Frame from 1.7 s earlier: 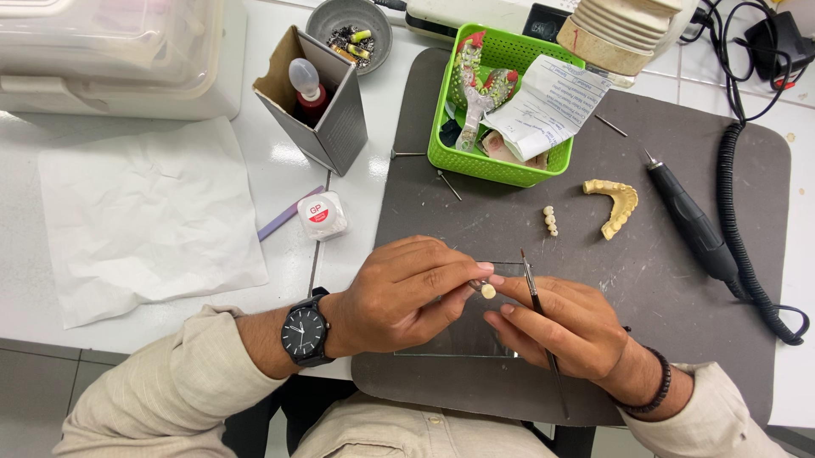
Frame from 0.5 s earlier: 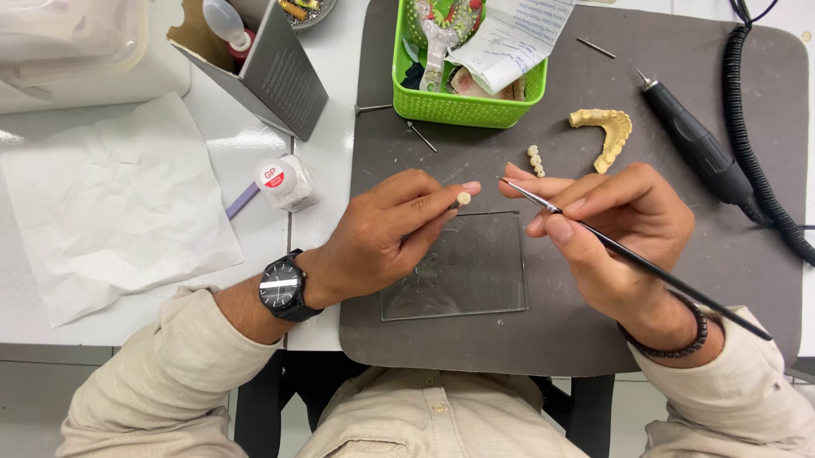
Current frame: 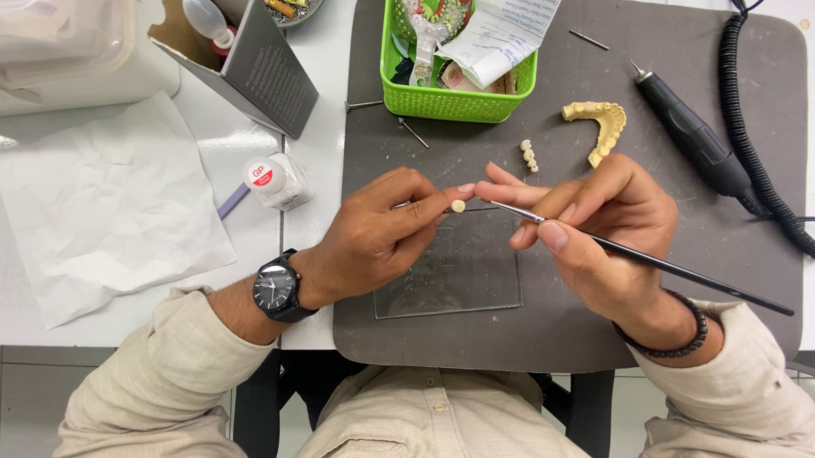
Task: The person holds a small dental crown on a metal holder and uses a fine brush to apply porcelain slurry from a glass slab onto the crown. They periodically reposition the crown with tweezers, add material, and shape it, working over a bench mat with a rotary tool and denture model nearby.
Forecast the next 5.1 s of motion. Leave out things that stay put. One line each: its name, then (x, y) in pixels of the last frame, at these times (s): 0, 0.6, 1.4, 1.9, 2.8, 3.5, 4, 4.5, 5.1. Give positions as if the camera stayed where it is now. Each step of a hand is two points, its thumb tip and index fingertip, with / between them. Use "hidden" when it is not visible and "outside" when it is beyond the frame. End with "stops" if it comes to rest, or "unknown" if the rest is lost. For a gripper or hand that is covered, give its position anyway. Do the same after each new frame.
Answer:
metal locking forceps with dental crown: (447, 209) (444, 216) (442, 211) (429, 170) (425, 189) (439, 163) (493, 103) (482, 94) (472, 84)
fine black-handled brush: (639, 257) (638, 281) (651, 267) (694, 108) (617, 175) (535, 157) (519, 132) (508, 126) (497, 127)
left hand: (434, 220)/(469, 189) (427, 220)/(467, 193) (424, 215)/(463, 187) (395, 156)/(419, 148) (427, 193)/(438, 188) (434, 167)/(457, 145) (486, 106)/(522, 84) (485, 101)/(507, 72) (477, 100)/(494, 49)
right hand: (551, 221)/(571, 218) (531, 243)/(560, 247) (559, 210)/(586, 203) (577, 133)/(593, 102) (579, 134)/(596, 102) (489, 168)/(500, 126) (469, 95)/(477, 58) (457, 94)/(471, 86) (458, 118)/(458, 87)

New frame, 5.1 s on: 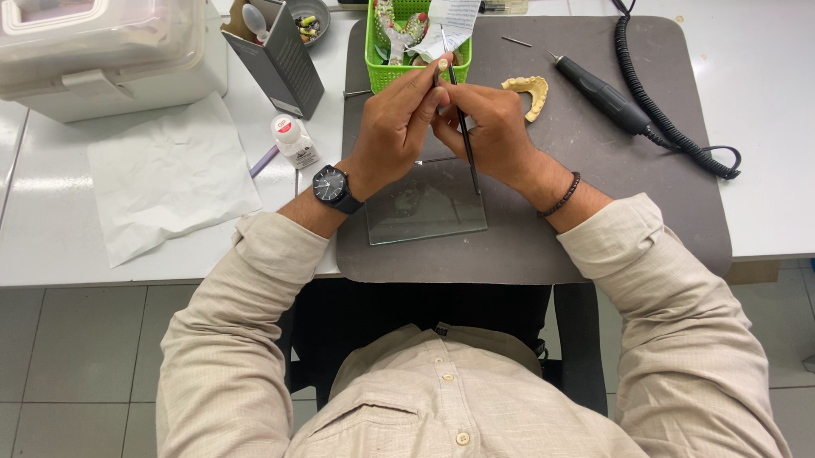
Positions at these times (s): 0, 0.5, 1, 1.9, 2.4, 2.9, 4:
metal locking forceps with dental crown: (437, 81) (431, 98) (431, 86) (456, 125) (440, 91) (430, 96) (419, 99)
fine black-handled brush: (461, 114) (462, 111) (469, 119) (471, 123) (472, 129) (472, 133) (468, 127)
left hand: (442, 93)/(448, 53) (432, 86)/(448, 56) (441, 94)/(448, 58) (455, 128)/(475, 97) (450, 102)/(459, 72) (430, 79)/(442, 54) (407, 67)/(419, 49)
right hand: (431, 112)/(426, 84) (425, 118)/(429, 89) (429, 109)/(437, 98) (436, 124)/(449, 109) (439, 123)/(448, 117) (434, 125)/(444, 115) (435, 136)/(437, 110)

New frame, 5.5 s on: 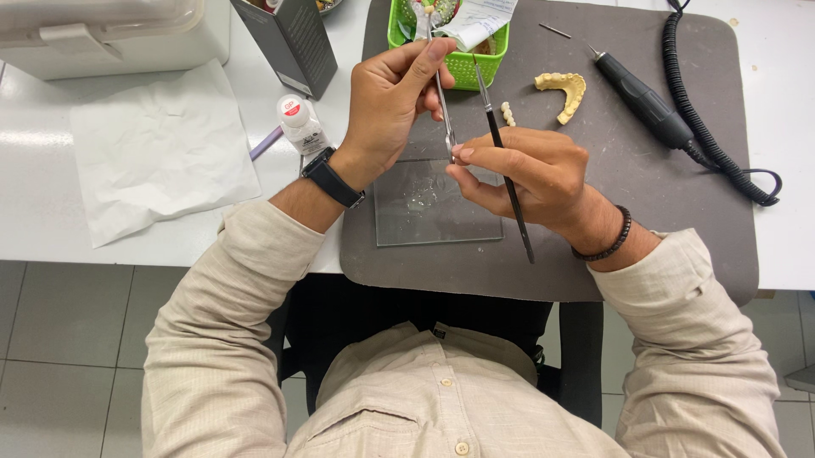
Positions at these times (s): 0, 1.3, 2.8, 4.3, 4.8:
metal locking forceps with dental crown: (442, 102) (443, 73) (463, 99) (437, 84) (439, 82)
fine black-handled brush: (502, 158) (514, 127) (529, 114) (521, 124) (519, 124)
left hand: (436, 51)/(456, 48) (436, 50)/(453, 23) (469, 102)/(485, 79) (429, 54)/(447, 42) (429, 57)/(446, 40)
right hand: (452, 168)/(464, 151) (467, 117)/(481, 113) (484, 105)/(491, 86) (476, 113)/(485, 108) (475, 115)/(485, 110)

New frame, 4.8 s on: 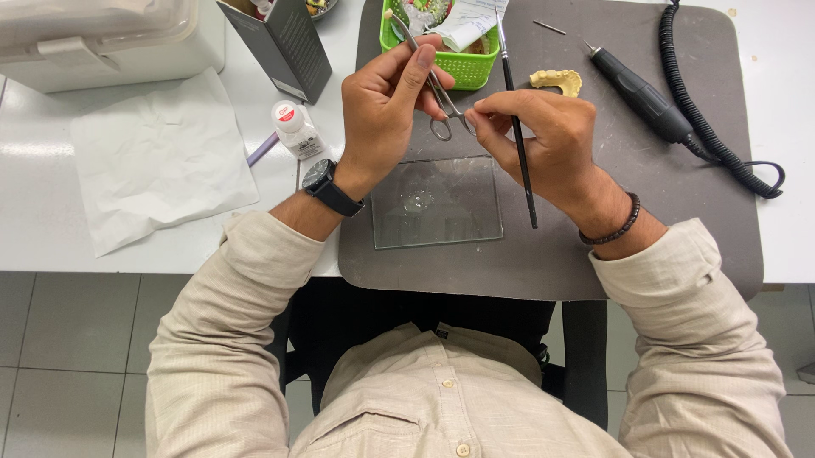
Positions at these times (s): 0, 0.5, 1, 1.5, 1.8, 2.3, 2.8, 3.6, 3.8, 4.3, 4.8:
metal locking forceps with dental crown: (434, 83) (434, 77) (435, 88) (427, 74) (426, 70) (440, 67) (467, 93) (477, 100) (462, 77) hidden hidden
fine black-handled brush: (516, 122) (518, 122) (543, 108) (600, 49) (517, 132) (525, 130) (593, 21) (516, 75) (563, 66) (696, 70) (683, 74)
left hand: (423, 58)/(441, 40) (439, 69)/(446, 40) (439, 72)/(449, 41) (416, 48)/(433, 24) (416, 48)/(430, 21) (445, 72)/(460, 45) (475, 110)/(496, 82) (484, 125)/(506, 97) (470, 87)/(488, 50) unknown
right hand: (471, 114)/(481, 109) (467, 117)/(481, 110) (505, 88)/(507, 65) (565, 45)/(551, 40) (468, 127)/(483, 107) (493, 97)/(505, 75) (560, 49)/(575, 19) (552, 51)/(532, 41) (576, 44)/(579, 25) outside (642, 5)/(636, 7)

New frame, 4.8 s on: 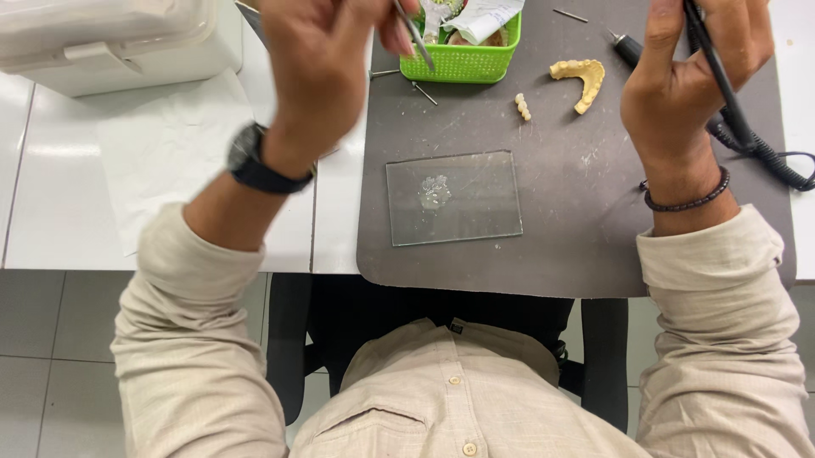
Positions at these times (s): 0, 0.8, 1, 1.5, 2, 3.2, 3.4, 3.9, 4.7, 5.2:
metal locking forceps with dental crown: hidden (421, 78) (421, 70) (431, 88) (434, 99) (435, 100) (435, 100) (433, 102) (438, 106) (438, 107)
fine black-handled brush: (713, 61) (616, 89) (616, 92) (622, 99) (614, 101) (615, 113) (601, 113) (635, 120) (621, 138) (615, 140)
right hand: outside (587, 54)/(591, 46) (585, 56)/(594, 48) (591, 61)/(603, 51) (584, 63)/(593, 58) (575, 81)/(593, 70) (560, 84)/(579, 80) (560, 92)/(576, 76) (525, 123)/(534, 108) (522, 124)/(529, 112)

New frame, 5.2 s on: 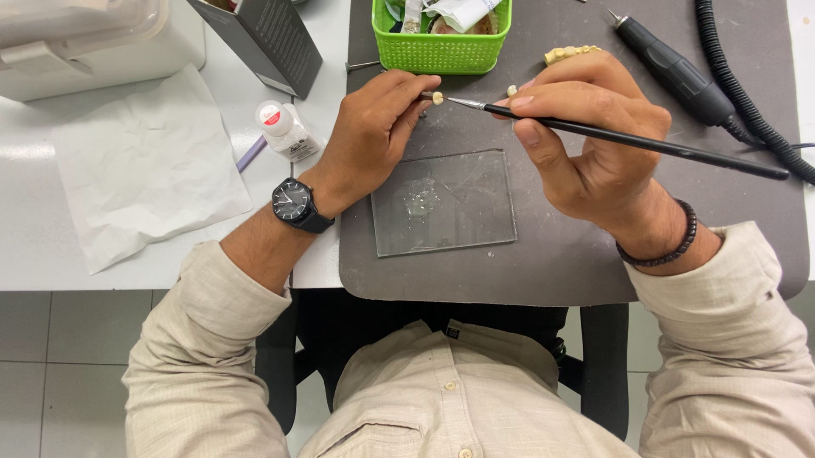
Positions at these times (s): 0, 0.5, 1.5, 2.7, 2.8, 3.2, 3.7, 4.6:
fine black-handled brush: (616, 136) (616, 138) (619, 140) (494, 98) (495, 98) (495, 97) (487, 108) (631, 67)
right hand: (515, 120)/(522, 106) (514, 121)/(521, 107) (516, 120)/(524, 107) (458, 135)/(458, 138) (458, 135)/(459, 138) (459, 135)/(460, 137) (454, 144)/(455, 146) (584, 76)/(581, 70)

